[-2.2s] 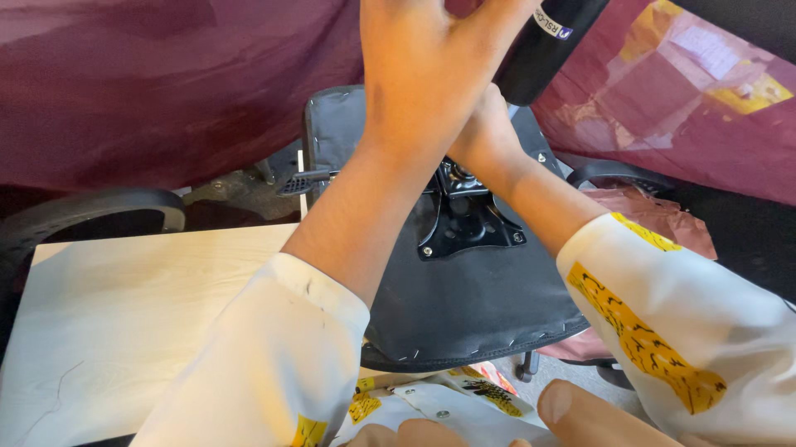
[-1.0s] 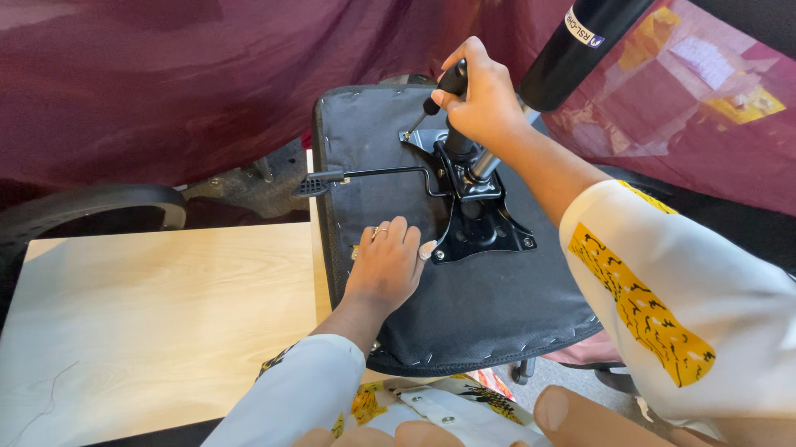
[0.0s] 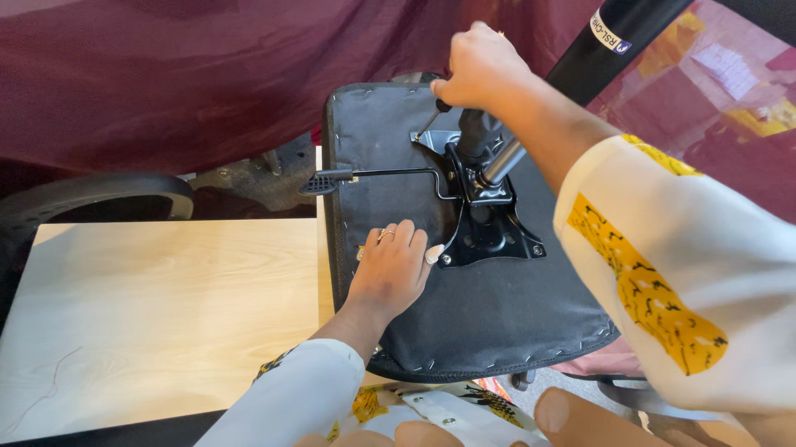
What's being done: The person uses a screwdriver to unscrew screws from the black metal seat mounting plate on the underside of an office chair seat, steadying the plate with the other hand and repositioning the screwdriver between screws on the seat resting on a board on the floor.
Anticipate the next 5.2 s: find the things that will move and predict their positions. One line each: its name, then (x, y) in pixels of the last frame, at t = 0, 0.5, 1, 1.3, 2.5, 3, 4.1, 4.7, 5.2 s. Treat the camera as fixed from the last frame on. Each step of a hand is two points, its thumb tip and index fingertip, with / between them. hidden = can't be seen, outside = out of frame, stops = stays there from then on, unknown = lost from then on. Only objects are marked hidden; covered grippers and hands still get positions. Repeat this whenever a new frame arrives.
black-handled screwdriver: (443, 103) (436, 102) (438, 99) (431, 106) (425, 120) (436, 110) (432, 116) (426, 120) (421, 123)
right hand: (443, 79)/(463, 65) (423, 73)/(438, 74) (441, 93)/(438, 76) (419, 64)/(446, 67) (413, 68)/(428, 72) (440, 104)/(436, 83) (444, 118)/(440, 91) (416, 108)/(423, 109) (430, 123)/(431, 110)

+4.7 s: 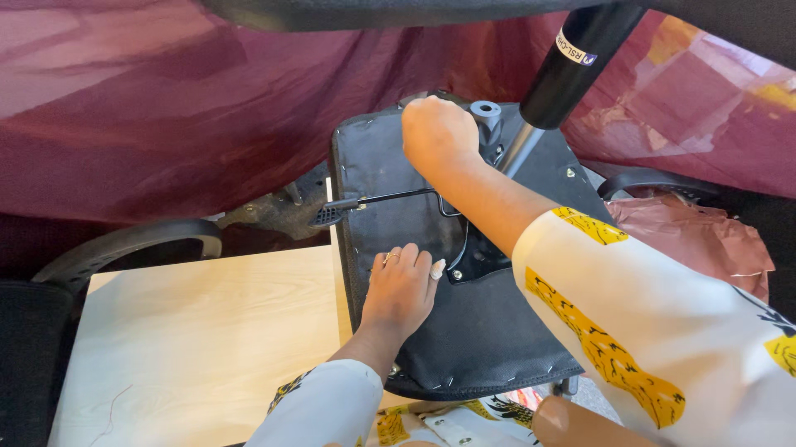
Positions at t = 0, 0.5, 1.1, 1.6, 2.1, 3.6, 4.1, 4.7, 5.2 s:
black-handled screwdriver: (424, 140) (420, 143) (445, 125) (447, 148) (447, 262) (455, 276) stops
left hand: (441, 265)/(426, 273) (439, 264)/(425, 271) (436, 268)/(425, 271) (434, 267)/(423, 269) (425, 263)/(423, 257) (568, 247)/(554, 206) outside outside (643, 228)/(683, 176)
right hand: (411, 131)/(419, 131) (426, 143)/(426, 131) (450, 102)/(456, 105) (444, 132)/(456, 140) (452, 291)/(458, 266) (560, 247)/(560, 238) (544, 248)/(548, 243) (546, 245)/(558, 243) (544, 250)/(535, 238)

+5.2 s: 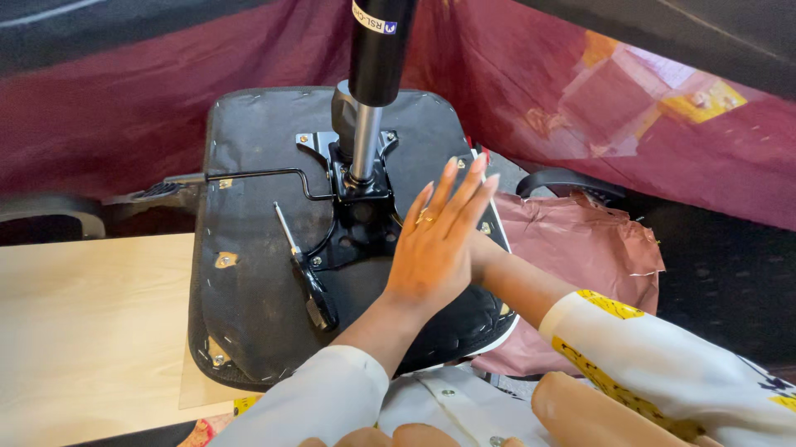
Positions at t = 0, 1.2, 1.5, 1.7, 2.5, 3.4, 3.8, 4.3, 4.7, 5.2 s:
black-handled screwdriver: (305, 271) (293, 244) (299, 251) (339, 242) (462, 211) (471, 204) (466, 199) (479, 200) (469, 181) (443, 191)
left hand: (465, 228)/(491, 175) (346, 291)/(328, 250) (346, 290)/(337, 254) (397, 279)/(388, 251) (442, 234)/(444, 200) (432, 229)/(436, 211) (440, 225)/(434, 205) (470, 217)/(460, 197) (473, 202)/(455, 176) (463, 199)/(446, 180)
right hand: (424, 251)/(418, 237) (408, 239)/(425, 236) (409, 240)/(430, 235) (413, 252)/(423, 231) (419, 246)/(416, 234) (422, 247)/(430, 235) (421, 247)/(427, 234) (436, 236)/(428, 236) (427, 232)/(422, 234) (423, 240)/(423, 232)

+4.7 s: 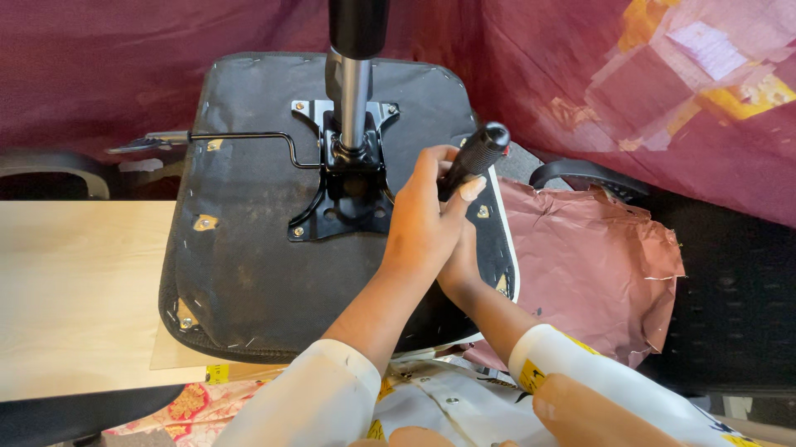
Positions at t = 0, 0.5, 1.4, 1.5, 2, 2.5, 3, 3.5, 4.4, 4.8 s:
black-handled screwdriver: (470, 161) (443, 171) (451, 186) (452, 188) (435, 169) (449, 162) (474, 152) (509, 177) (516, 186) (525, 188)
left hand: (475, 185)/(457, 157) (465, 182)/(447, 161) (494, 183)/(458, 178) (498, 184)/(464, 188) (484, 167)/(440, 144) (500, 167)/(463, 169) (527, 140)/(489, 132) (554, 208)/(518, 197) (574, 179)/(525, 201) (515, 160)/(509, 161)
right hand: (428, 220)/(422, 221) (424, 227)/(424, 219) (427, 224)/(425, 216) (421, 230)/(422, 219) (415, 231)/(419, 219) (417, 227)/(425, 216) (409, 218)/(418, 210) (425, 229)/(437, 208) (420, 232)/(425, 219) (479, 212)/(501, 181)

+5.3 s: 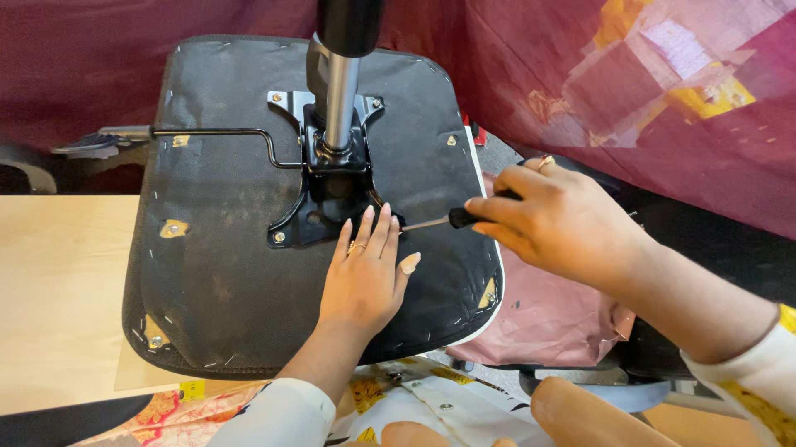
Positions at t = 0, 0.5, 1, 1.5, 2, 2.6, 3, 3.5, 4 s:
black-handled screwdriver: (465, 216) (461, 222) (454, 213) (462, 214) (463, 216) (451, 211) (454, 192) (452, 212) (455, 208)
right hand: (482, 233)/(475, 206) (465, 233)/(471, 208) (462, 227)/(455, 204) (494, 230)/(479, 196) (476, 223)/(471, 205) (481, 229)/(462, 208) (459, 178)/(479, 181) (487, 226)/(464, 206) (466, 205)/(476, 197)

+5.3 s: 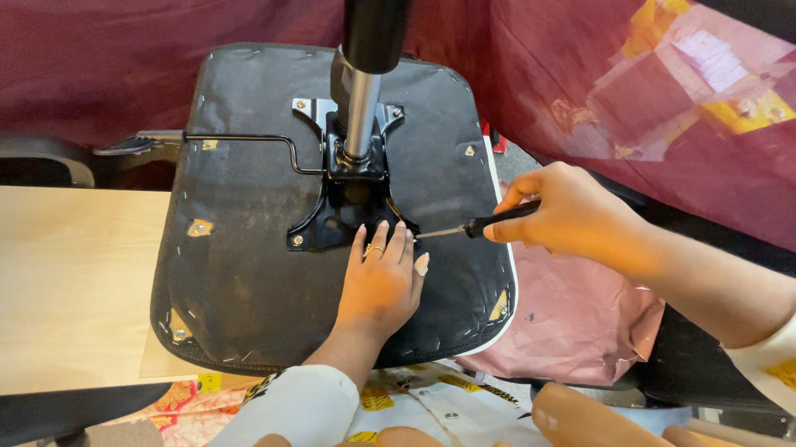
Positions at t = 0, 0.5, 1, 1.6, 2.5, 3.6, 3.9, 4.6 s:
black-handled screwdriver: (480, 226) (471, 218) (468, 221) (461, 219) (465, 217) (470, 217) (465, 222) (461, 209)
right hand: (491, 235)/(506, 224) (511, 237)/(477, 213) (505, 238)/(473, 213) (480, 231)/(468, 209) (501, 231)/(480, 209) (509, 226)/(478, 201) (506, 241)/(465, 230) (469, 203)/(471, 191)

